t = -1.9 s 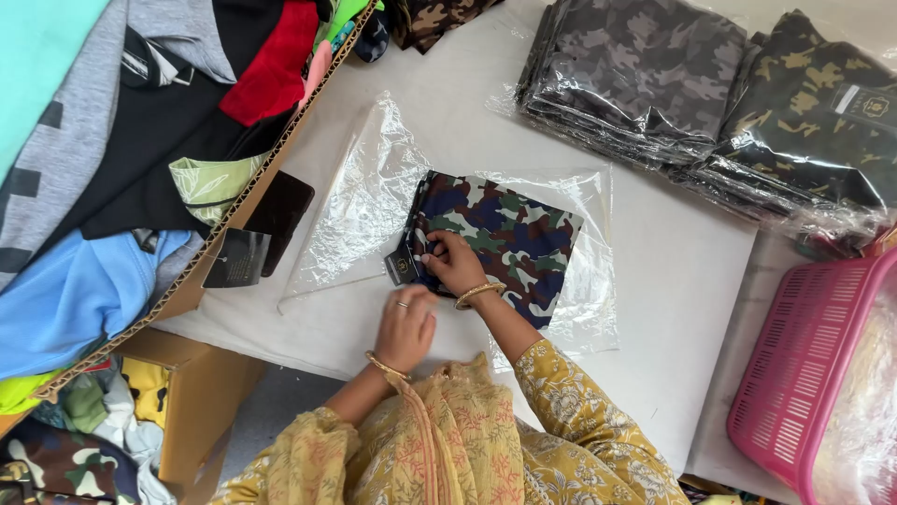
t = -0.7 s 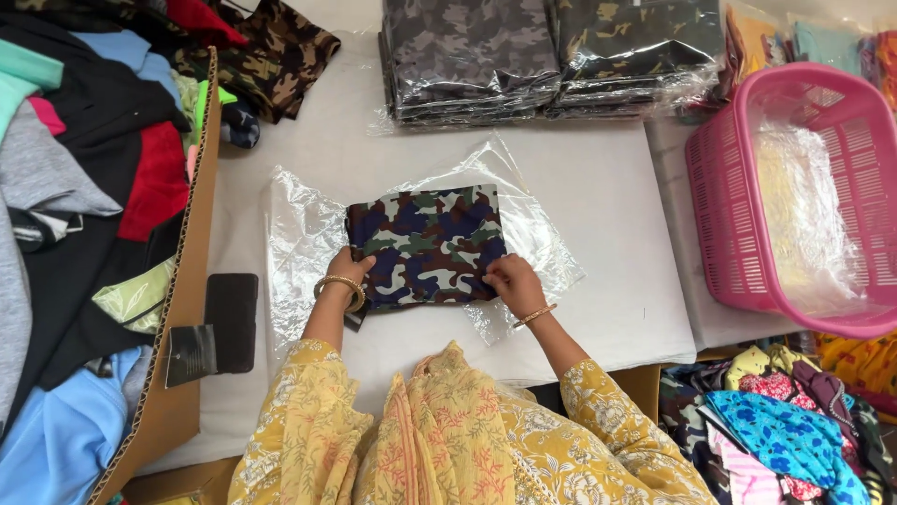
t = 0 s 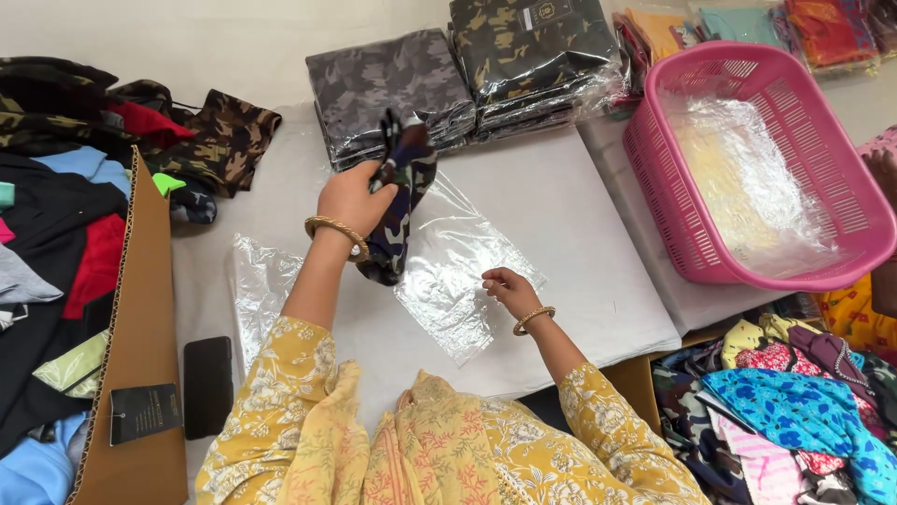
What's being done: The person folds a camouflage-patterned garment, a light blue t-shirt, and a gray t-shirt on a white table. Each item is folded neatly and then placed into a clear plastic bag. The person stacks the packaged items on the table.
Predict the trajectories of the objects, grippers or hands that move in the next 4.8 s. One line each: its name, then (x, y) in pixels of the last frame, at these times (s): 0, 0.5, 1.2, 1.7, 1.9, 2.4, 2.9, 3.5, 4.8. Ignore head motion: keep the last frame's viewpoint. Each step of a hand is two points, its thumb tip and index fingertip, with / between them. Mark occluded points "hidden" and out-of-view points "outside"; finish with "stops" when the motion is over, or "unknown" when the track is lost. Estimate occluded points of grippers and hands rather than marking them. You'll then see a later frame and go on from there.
navy camouflage garment: (398, 196) (423, 251) (424, 256) (427, 258) (429, 259) (432, 257) (426, 254) (414, 246) (536, 334)
clear plastic bag: (460, 264) (460, 264) (460, 264) (460, 264) (460, 264) (460, 264) (460, 264) (460, 264) (438, 247)
left hand: (391, 188)/(378, 171) (447, 339)/(453, 301) (408, 383)/(397, 370) (415, 314)/(403, 299) (423, 329)/(384, 310) (405, 322)/(400, 315) (425, 319)/(391, 311) (459, 298)/(429, 286) (458, 306)/(451, 305)
right hand: (487, 284)/(484, 278) (511, 275)/(505, 274) (487, 277)/(481, 276) (490, 273)/(487, 262) (479, 276)/(487, 253) (457, 313)/(433, 311) (442, 300)/(437, 261) (426, 281)/(425, 260) (593, 343)/(573, 339)

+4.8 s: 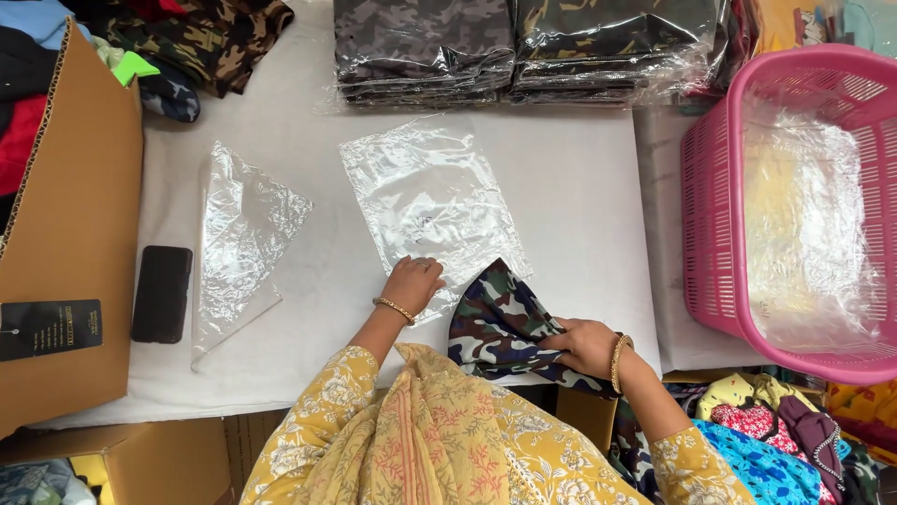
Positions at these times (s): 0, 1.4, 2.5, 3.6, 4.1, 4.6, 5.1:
navy camouflage garment: (507, 330) (485, 315) (493, 219) (484, 216) (493, 230) (483, 217) (473, 239)
clear plastic bag: (435, 210) (443, 193) (494, 197) (491, 224) (493, 229) (486, 222) (476, 244)
left hand: (440, 276)/(433, 273) (449, 288)/(493, 258) (469, 269)/(489, 244) (492, 318)/(511, 296) (464, 317)/(482, 287) (442, 319)/(446, 281) (446, 289)/(431, 283)
right hand: (561, 358)/(544, 347) (485, 298)/(481, 294) (495, 259)/(495, 253) (514, 245)/(518, 218) (504, 274)/(515, 244) (491, 279)/(497, 247) (519, 352)/(514, 344)

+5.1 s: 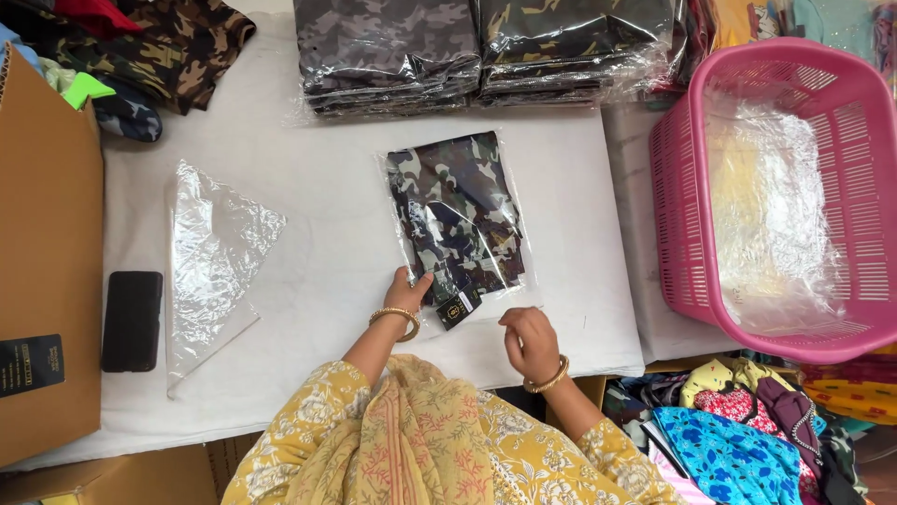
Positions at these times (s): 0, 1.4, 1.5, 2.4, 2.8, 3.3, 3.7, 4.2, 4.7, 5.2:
navy camouflage garment: (455, 222) (460, 203) (459, 201) (425, 173) (426, 192) (428, 243) (427, 198) stops
clear plastic bag: (458, 227) (461, 213) (460, 211) (427, 173) (429, 200) (428, 243) (428, 207) (427, 196) (424, 186) (427, 193)
left hand: (432, 275)/(417, 271) (425, 274)/(425, 278) (430, 270)/(426, 279) (523, 276)/(505, 222) (390, 302)/(359, 261) (384, 325)/(378, 279) (346, 307)/(370, 272) (378, 279)/(377, 279) (379, 246)/(375, 252) (416, 273)/(427, 249)
right hand: (507, 333)/(502, 326) (485, 263)/(499, 252) (472, 268)/(476, 258) (441, 289)/(445, 286) (511, 294)/(519, 280) (488, 318)/(489, 322) (517, 288)/(521, 263) (480, 279)/(477, 273) (475, 246)/(475, 246) (473, 245)/(479, 249)

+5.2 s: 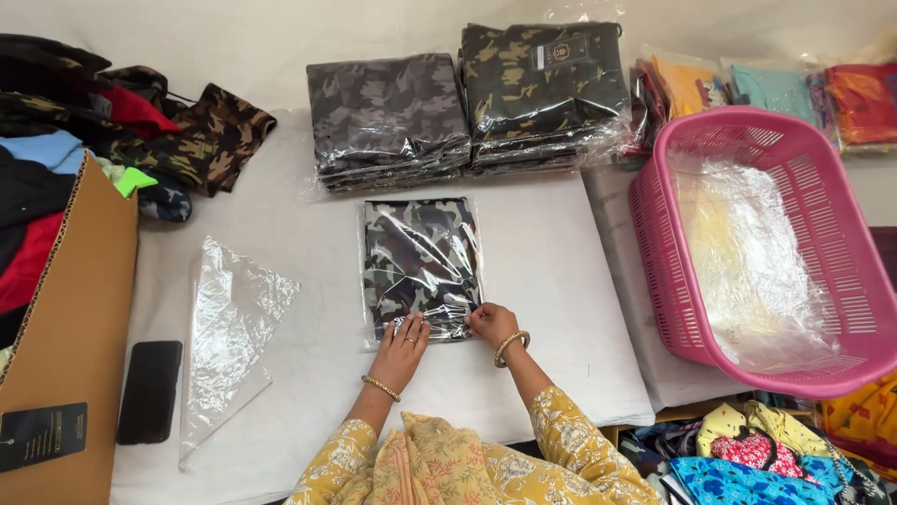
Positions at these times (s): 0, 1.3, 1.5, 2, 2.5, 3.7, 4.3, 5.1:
navy camouflage garment: (422, 268) (399, 248) (370, 178) (367, 102) (352, 89) (349, 80) (373, 78) (373, 78)
clear plastic bag: (422, 269) (399, 248) (369, 173) (367, 102) (352, 88) (349, 80) (373, 78) (373, 78)
left hand: (415, 346)/(425, 322) (381, 296)/(385, 271) (317, 289)/(278, 267) (311, 173)/(283, 144) (337, 133)/(319, 109) (343, 136)/(325, 109) (354, 298)/(353, 272) outside
right hand: (468, 315)/(474, 319) (448, 291)/(449, 274) (427, 192)/(437, 182) (427, 100)/(446, 99) (427, 96)/(456, 92) (406, 100)/(421, 74) (431, 316)/(435, 288) (434, 365)/(422, 338)

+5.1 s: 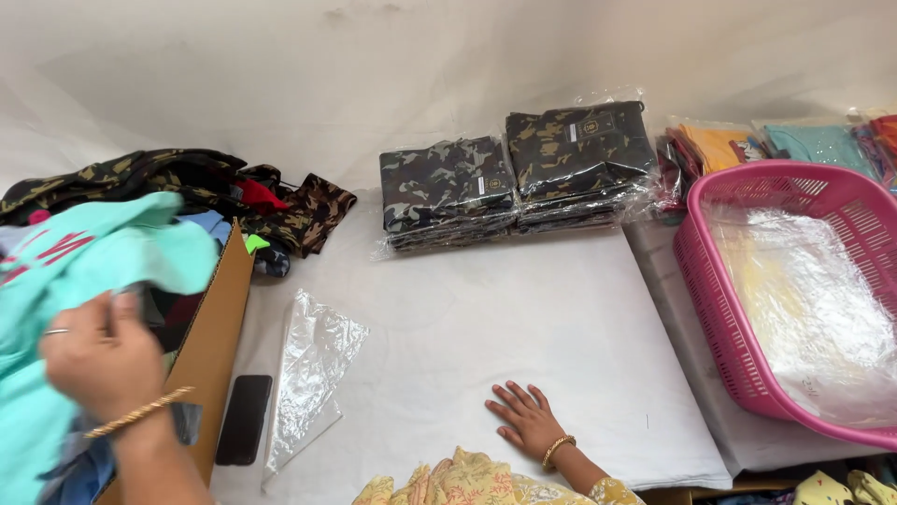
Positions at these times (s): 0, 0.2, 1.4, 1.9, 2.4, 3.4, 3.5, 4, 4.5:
light turquoise t-shirt: (77, 288) (308, 354) (379, 340) (375, 356) (454, 373) (444, 333) (410, 307) (430, 287) (462, 352)
gray t-shirt: (11, 241) (294, 272) (528, 333) (500, 343) (381, 338) (125, 328) stops
left hand: (136, 315)/(125, 306) (440, 339)/(441, 327) (437, 380)/(431, 366) (473, 380)/(467, 346) unknown
right hand: (495, 429)/(483, 401) (491, 399)/(483, 387) (480, 376)/(479, 361) (453, 396)/(442, 375) (576, 401)/(611, 399) (453, 409)/(452, 365) (453, 414)/(451, 366) (595, 299)/(578, 281) (596, 402)/(594, 378)

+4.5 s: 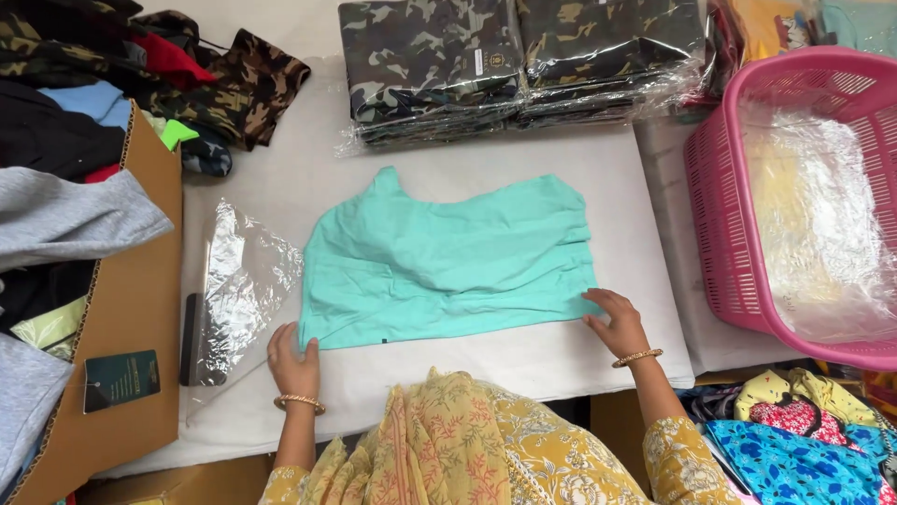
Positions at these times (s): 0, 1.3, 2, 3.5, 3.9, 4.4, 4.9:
light turquoise t-shirt: (446, 267) (452, 141) (469, 258) (467, 241) (467, 255) (465, 245) (465, 245)
left hand: (316, 338)/(297, 325) (221, 181)/(221, 176) (318, 397)/(339, 382) (328, 318)/(306, 308) (326, 343)/(312, 334) (372, 323)/(351, 294) (346, 277)/(330, 256)
right hand: (581, 318)/(581, 295) (697, 147)/(690, 130) (614, 335)/(608, 325) (608, 286)/(611, 297) (603, 297)/(616, 289) (561, 294)/(578, 266) (581, 257)/(602, 236)

